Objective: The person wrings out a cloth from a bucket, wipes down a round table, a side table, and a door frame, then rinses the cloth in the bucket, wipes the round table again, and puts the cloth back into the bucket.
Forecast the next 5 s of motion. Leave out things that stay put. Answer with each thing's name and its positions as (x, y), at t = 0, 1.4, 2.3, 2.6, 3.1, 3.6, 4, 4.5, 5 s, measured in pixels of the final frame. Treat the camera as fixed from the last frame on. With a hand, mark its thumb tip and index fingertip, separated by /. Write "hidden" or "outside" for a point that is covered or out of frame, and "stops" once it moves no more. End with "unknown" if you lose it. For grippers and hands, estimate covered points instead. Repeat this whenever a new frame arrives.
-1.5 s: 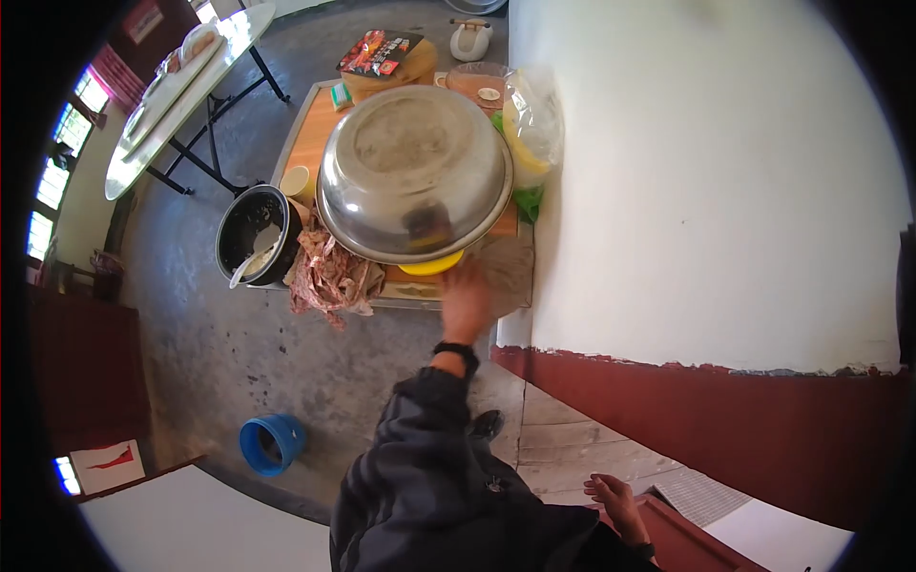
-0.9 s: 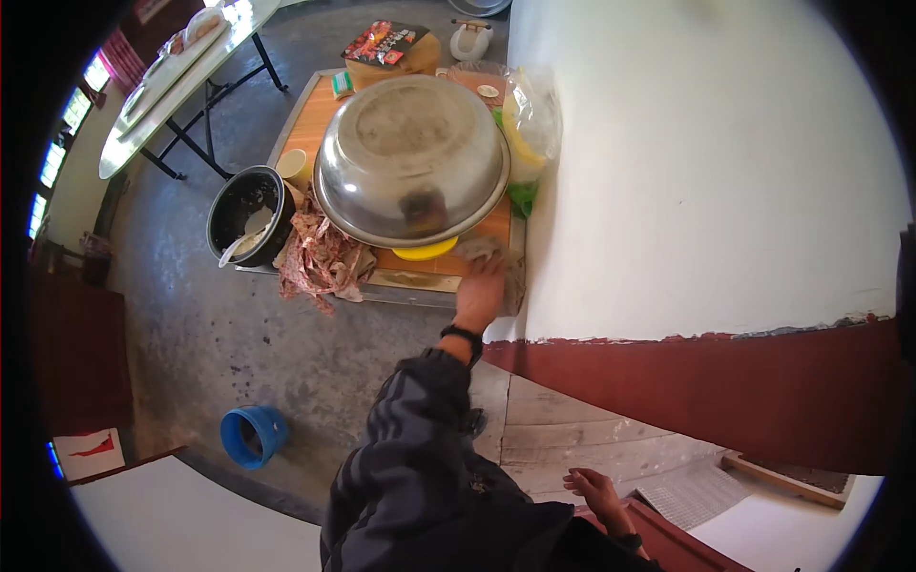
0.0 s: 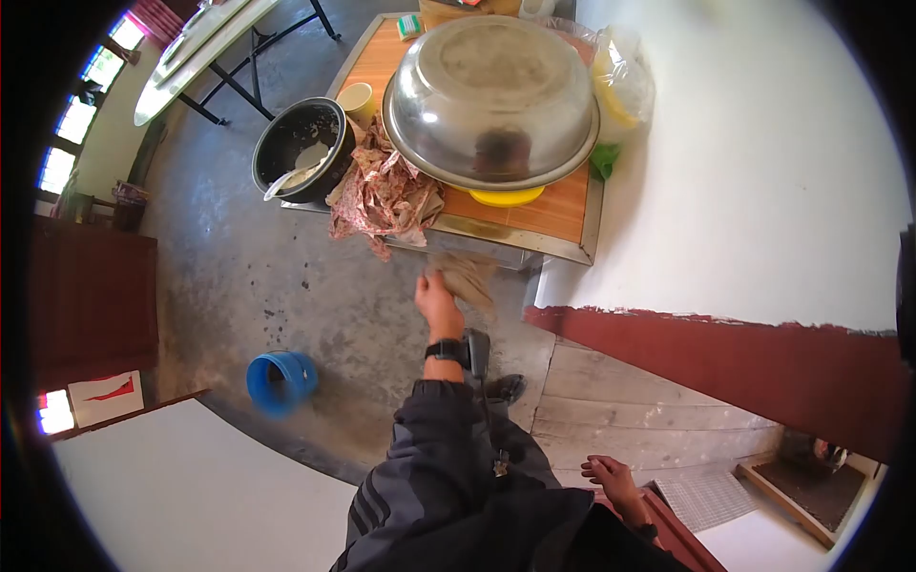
beige cleaning cloth: (467, 279) hidden (627, 471) hidden hidden hidden (806, 447) (685, 410) (703, 517)
right hand: (594, 462)/(589, 460) (601, 457)/(595, 451) (653, 521)/(622, 477) unknown

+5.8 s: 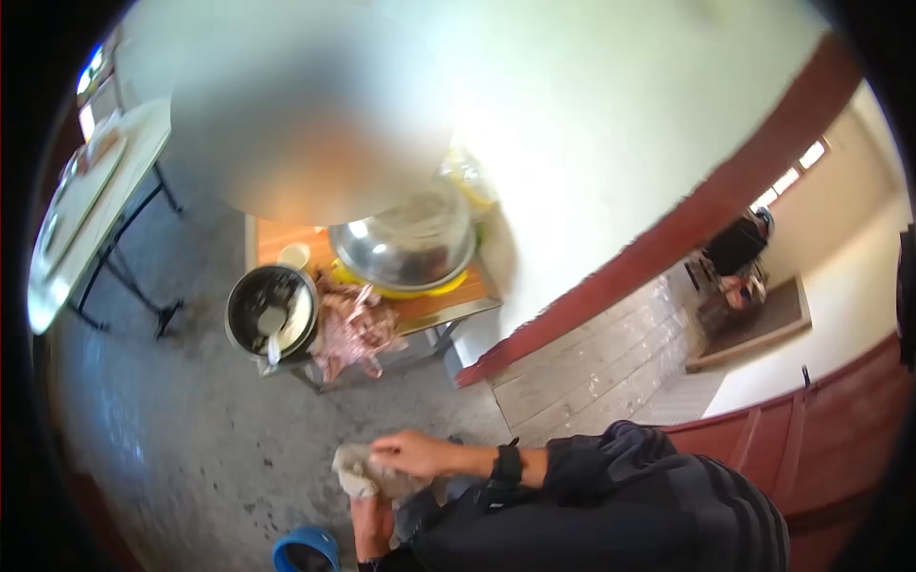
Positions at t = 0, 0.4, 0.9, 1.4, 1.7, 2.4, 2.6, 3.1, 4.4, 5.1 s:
beige cleaning cloth: (366, 472) (373, 471) (421, 480) (411, 510) (414, 515) (542, 413) (562, 358) (439, 457) (265, 567) (292, 556)
left hand: (369, 486)/(362, 458) (378, 470)/(377, 456) (438, 485)/(430, 467) (429, 516)/(421, 500) (431, 519)/(422, 505) (542, 441)/(531, 412) (450, 453)/(435, 434) (422, 516)/(406, 511) outside (338, 556)/(336, 556)
right hand: (373, 460)/(368, 454) (560, 348)/(550, 345) (705, 253)/(706, 249) (731, 244)/(725, 252) (757, 284)/(754, 292) (552, 402)/(538, 397) (577, 351)/(566, 349) (442, 452)/(437, 457) outside (289, 553)/(298, 555)

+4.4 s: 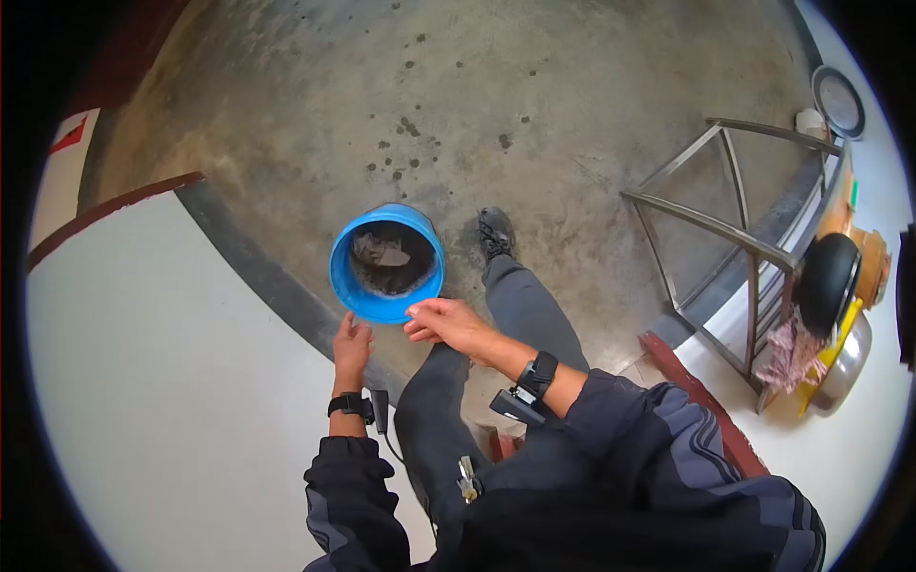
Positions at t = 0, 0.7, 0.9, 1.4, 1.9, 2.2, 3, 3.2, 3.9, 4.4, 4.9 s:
beige cleaning cloth: (379, 250) (396, 247) (398, 247) (367, 233) (372, 248) (376, 258) (385, 246) (378, 260) (346, 259) (323, 255) (324, 252)
left hand: (363, 327)/(350, 315) (391, 268)/(388, 262) (408, 267)/(408, 261) (394, 252)/(396, 257) (403, 258)/(398, 256) (395, 285)/(397, 288) (405, 263)/(406, 267) (395, 292)/(397, 299) (365, 275)/(368, 265) (353, 275)/(378, 269) (348, 290)/(372, 284)
right hand: (403, 311)/(400, 322) (410, 249)/(407, 258) (411, 246)/(418, 249) (404, 251)/(404, 258) (403, 244)/(427, 245) (408, 244)/(420, 252) (408, 247)/(429, 251) (405, 253)/(413, 257) (380, 276)/(388, 282) (354, 282)/(362, 278) (348, 278)/(367, 293)

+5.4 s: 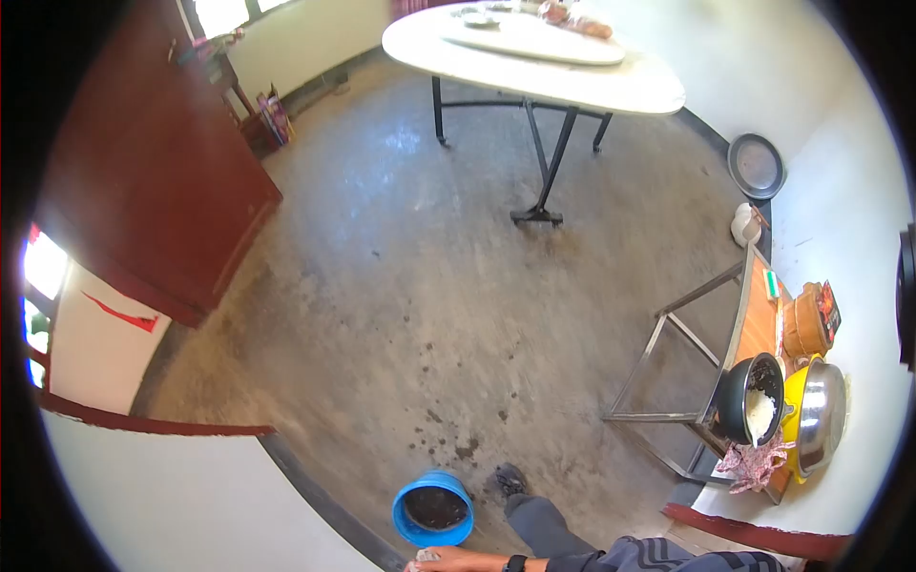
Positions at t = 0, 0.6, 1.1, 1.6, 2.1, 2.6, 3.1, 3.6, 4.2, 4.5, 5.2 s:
beige cleaning cloth: (425, 556) outside (421, 427) (527, 168) (468, 73) (528, 38) (573, 72) (609, 54) (615, 26) (608, 87) (631, 80)
left hand: outside/(419, 565) outside (385, 401)/(398, 396) (457, 157)/(468, 165) (422, 26)/(430, 26) outside (505, 57)/(496, 56) (552, 50)/(549, 50) (536, 2)/(537, 0) (592, 73)/(593, 70) (658, 89)/(642, 75)
right hand: (420, 565)/outside (415, 568)/(415, 562) (454, 409)/(434, 427) (570, 172)/(545, 179) (518, 122)/(499, 134) (547, 74)/(531, 77) (634, 84)/(624, 86) (675, 58)/(666, 60) (688, 57)/(681, 60) (673, 83)/(671, 89) (683, 90)/(682, 96)

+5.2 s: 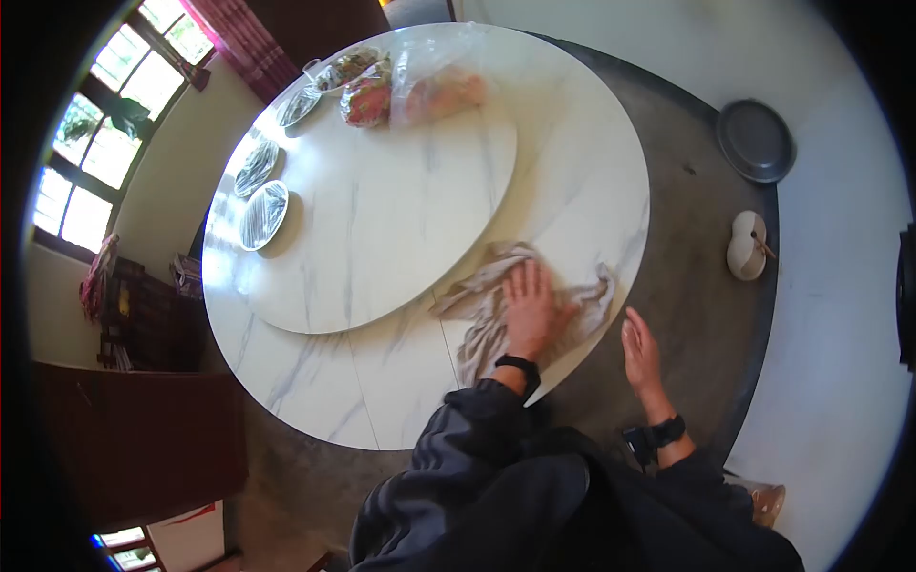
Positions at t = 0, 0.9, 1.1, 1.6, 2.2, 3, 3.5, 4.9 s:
beige cleaning cloth: (515, 307) (582, 242) (536, 310) (563, 145) (575, 155) (494, 53) (488, 49) (341, 63)
left hand: (574, 305)/(543, 268) (617, 239)/(596, 219) (525, 311)/(497, 311) (574, 122)/(547, 123) (575, 150)/(559, 158) (498, 36)/(480, 38) (491, 46)/(477, 50) (329, 67)/(324, 73)
right hand: (625, 325)/(627, 308) (715, 244)/(705, 252) (735, 226)/(726, 237) (720, 158)/(714, 173) (688, 82)/(689, 95) (596, 29)/(601, 40) (551, 15)/(558, 24) (389, 8)/(396, 11)

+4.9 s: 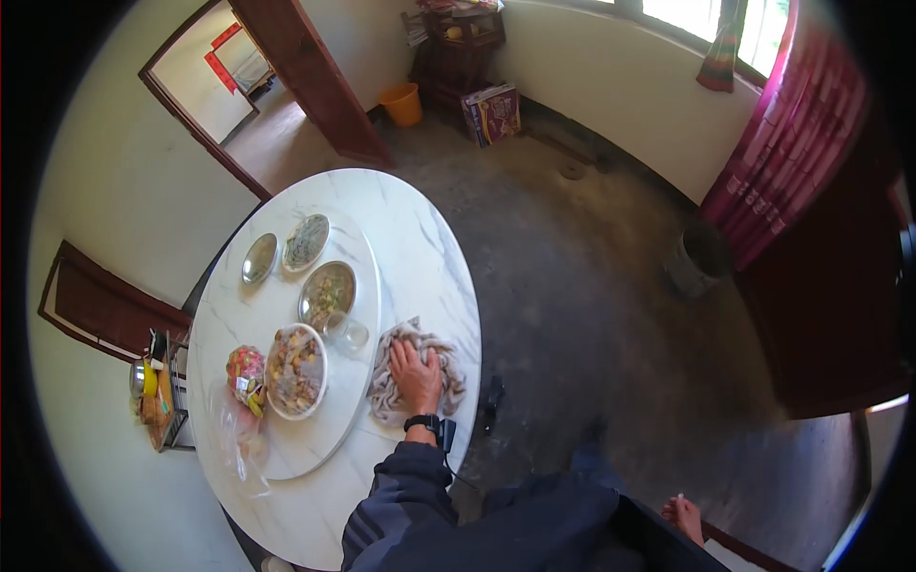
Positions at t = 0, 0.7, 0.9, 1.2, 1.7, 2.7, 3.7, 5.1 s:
beige cleaning cloth: (415, 375) (405, 247) (399, 225) (385, 198) (352, 173) (286, 184) (209, 237) (189, 298)
left hand: (431, 352)/(405, 342) (409, 226)/(390, 225) (405, 207)/(387, 207) (391, 183)/(373, 185) (357, 163)/(342, 168) (286, 180)/(278, 186) (209, 237)/(206, 243) (200, 282)/(193, 291)
right hand: (681, 494)/(669, 502) (662, 286)/(662, 302) (636, 243)/(637, 257) (596, 193)/(602, 206) (513, 102)/(521, 110) (384, 99)/(389, 102) (276, 151)/(281, 152) (210, 226)/(215, 227)

